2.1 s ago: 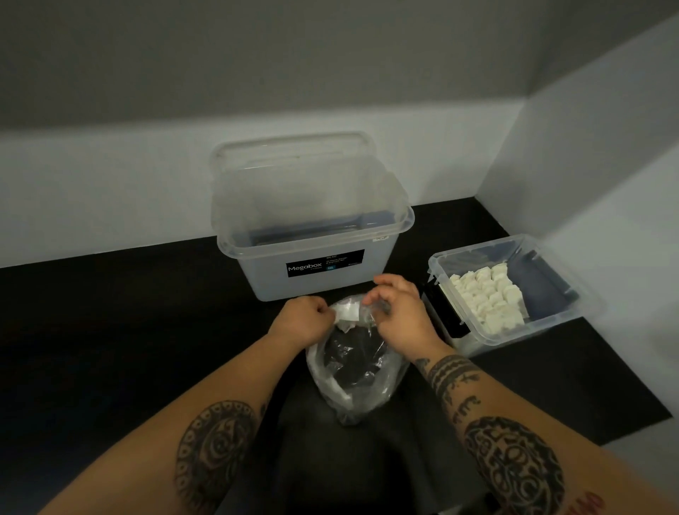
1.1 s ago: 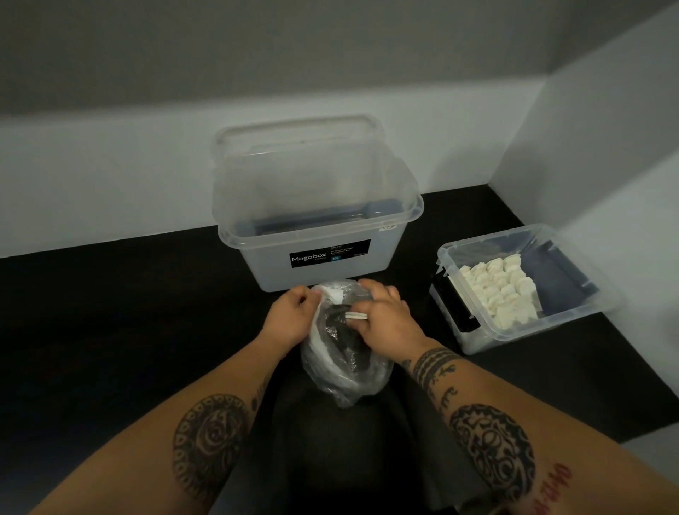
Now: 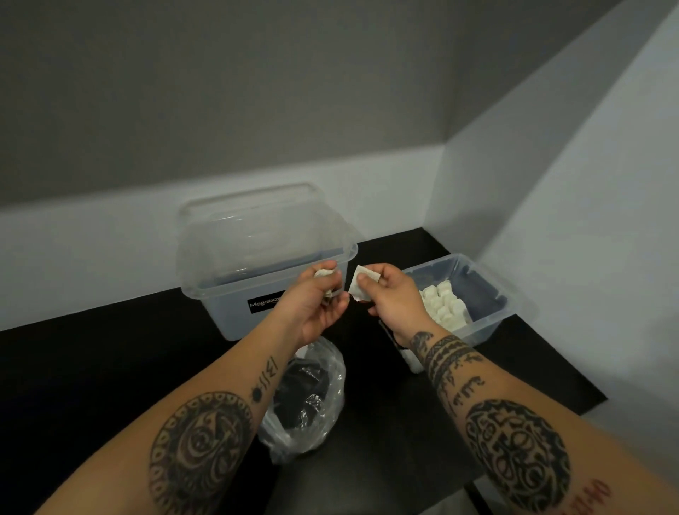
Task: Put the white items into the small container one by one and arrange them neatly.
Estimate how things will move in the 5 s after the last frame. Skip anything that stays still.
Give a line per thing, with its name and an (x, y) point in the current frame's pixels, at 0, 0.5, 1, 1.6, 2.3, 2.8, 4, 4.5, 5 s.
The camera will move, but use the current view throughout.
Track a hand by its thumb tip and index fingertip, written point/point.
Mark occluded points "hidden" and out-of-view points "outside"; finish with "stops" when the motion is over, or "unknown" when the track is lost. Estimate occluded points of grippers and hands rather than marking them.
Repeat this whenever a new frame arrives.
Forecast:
small white packet: (364, 281) (433, 246) (443, 244) (458, 234) (455, 256) (461, 306) (451, 287) stops
small white packet: (326, 278) (408, 250) (433, 231) (481, 251) (495, 247) (505, 247) (492, 240) (474, 235) (481, 251)
small white packet: (330, 291) hidden hidden (468, 266) (492, 272) (495, 276) (480, 264) (484, 266) (485, 273)
left hand: (341, 274)/(338, 267) (431, 247)/(420, 249) (442, 227)/(440, 231) (454, 224)/(457, 229) (454, 248)/(454, 246) (462, 301)/(461, 300) (472, 242)/(463, 249) (451, 245)/(441, 236) (455, 247)/(456, 246)
right hand: (361, 273)/(359, 273) (436, 241)/(430, 242) (451, 232)/(444, 233) (479, 223)/(446, 237) (466, 252)/(466, 250) (475, 250)/(476, 249) (485, 214)/(458, 225) (467, 240)/(465, 244) (467, 244)/(460, 239)

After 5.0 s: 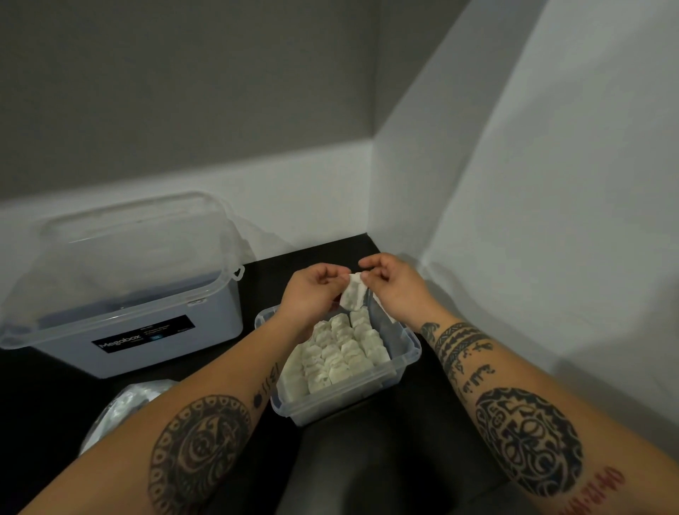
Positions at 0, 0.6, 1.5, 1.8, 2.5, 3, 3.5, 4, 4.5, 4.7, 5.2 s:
small white packet: (353, 291) (355, 289) (383, 351) (381, 350) (366, 336) stops
small white packet: (383, 308) (385, 313) (403, 308) (404, 307) (391, 291) (361, 267) (355, 261) (355, 282) (355, 280) (359, 287) (371, 343)
left hand: (345, 277)/(349, 274) (355, 280)/(355, 269) (375, 355)/(379, 347) (371, 353)/(372, 352) (372, 288)/(373, 285) (357, 268)/(353, 270) (338, 253)/(340, 254) (351, 275)/(346, 264) (353, 270)/(350, 255) (358, 275)/(359, 271) (368, 335)/(368, 334)
right hand: (362, 272)/(358, 265) (359, 280)/(359, 278) (393, 267)/(387, 284) (393, 265)/(387, 278) (386, 257)/(380, 265) (365, 268)/(370, 243) (359, 270)/(358, 260) (359, 265)/(353, 258) (362, 263)/(358, 266) (362, 270)/(359, 274) (384, 288)/(382, 275)

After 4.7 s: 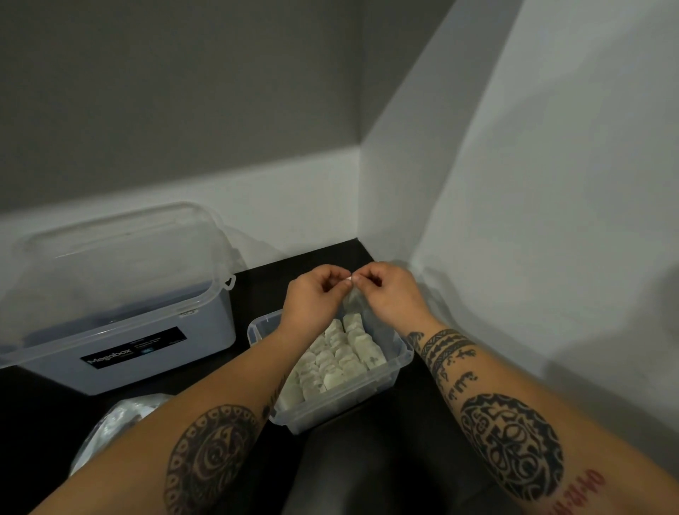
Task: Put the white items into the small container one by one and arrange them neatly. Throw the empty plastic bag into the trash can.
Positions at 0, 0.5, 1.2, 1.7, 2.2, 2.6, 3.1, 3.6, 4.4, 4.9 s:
small clear plastic container: (331, 363) (331, 363) (331, 363) (331, 363) (324, 351) (315, 355) (315, 359) (319, 309) (309, 256) (310, 256)
small white packet: (351, 292) (364, 347) (378, 357) (375, 358) (364, 350) stops
left hand: (350, 281)/(351, 276) (362, 339)/(361, 339) (372, 354)/(373, 353) (378, 341)/(359, 338) (268, 321)/(269, 298) (274, 340)/(257, 310) (270, 369)/(247, 321) (273, 318)/(252, 281) (265, 268)/(246, 244) (272, 241)/(266, 226)
right hand: (354, 275)/(350, 279) (376, 292)/(373, 279) (378, 294)/(373, 283) (379, 296)/(374, 288) (375, 291)/(372, 287) (372, 307)/(381, 290) (383, 338)/(391, 309) (373, 289)/(379, 267) (354, 238)/(354, 223) (355, 239)/(366, 233)

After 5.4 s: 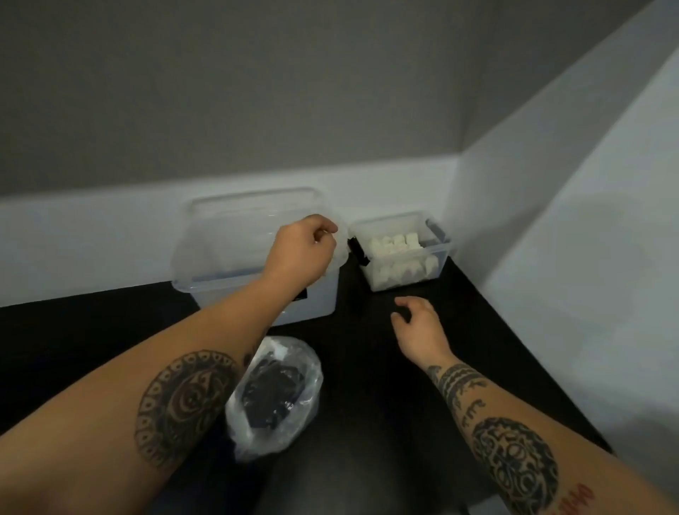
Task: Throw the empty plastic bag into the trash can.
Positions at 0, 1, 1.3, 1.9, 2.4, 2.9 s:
clear plastic bag: (274, 395) (298, 398) (351, 447) outside outside outside
left hand: (322, 237)/(335, 232) (294, 372)/(302, 365) (358, 429)/(376, 423) outside outside outside
right hand: (393, 314)/(396, 302) (283, 442)/(267, 415) (364, 459)/(432, 404) outside outside outside

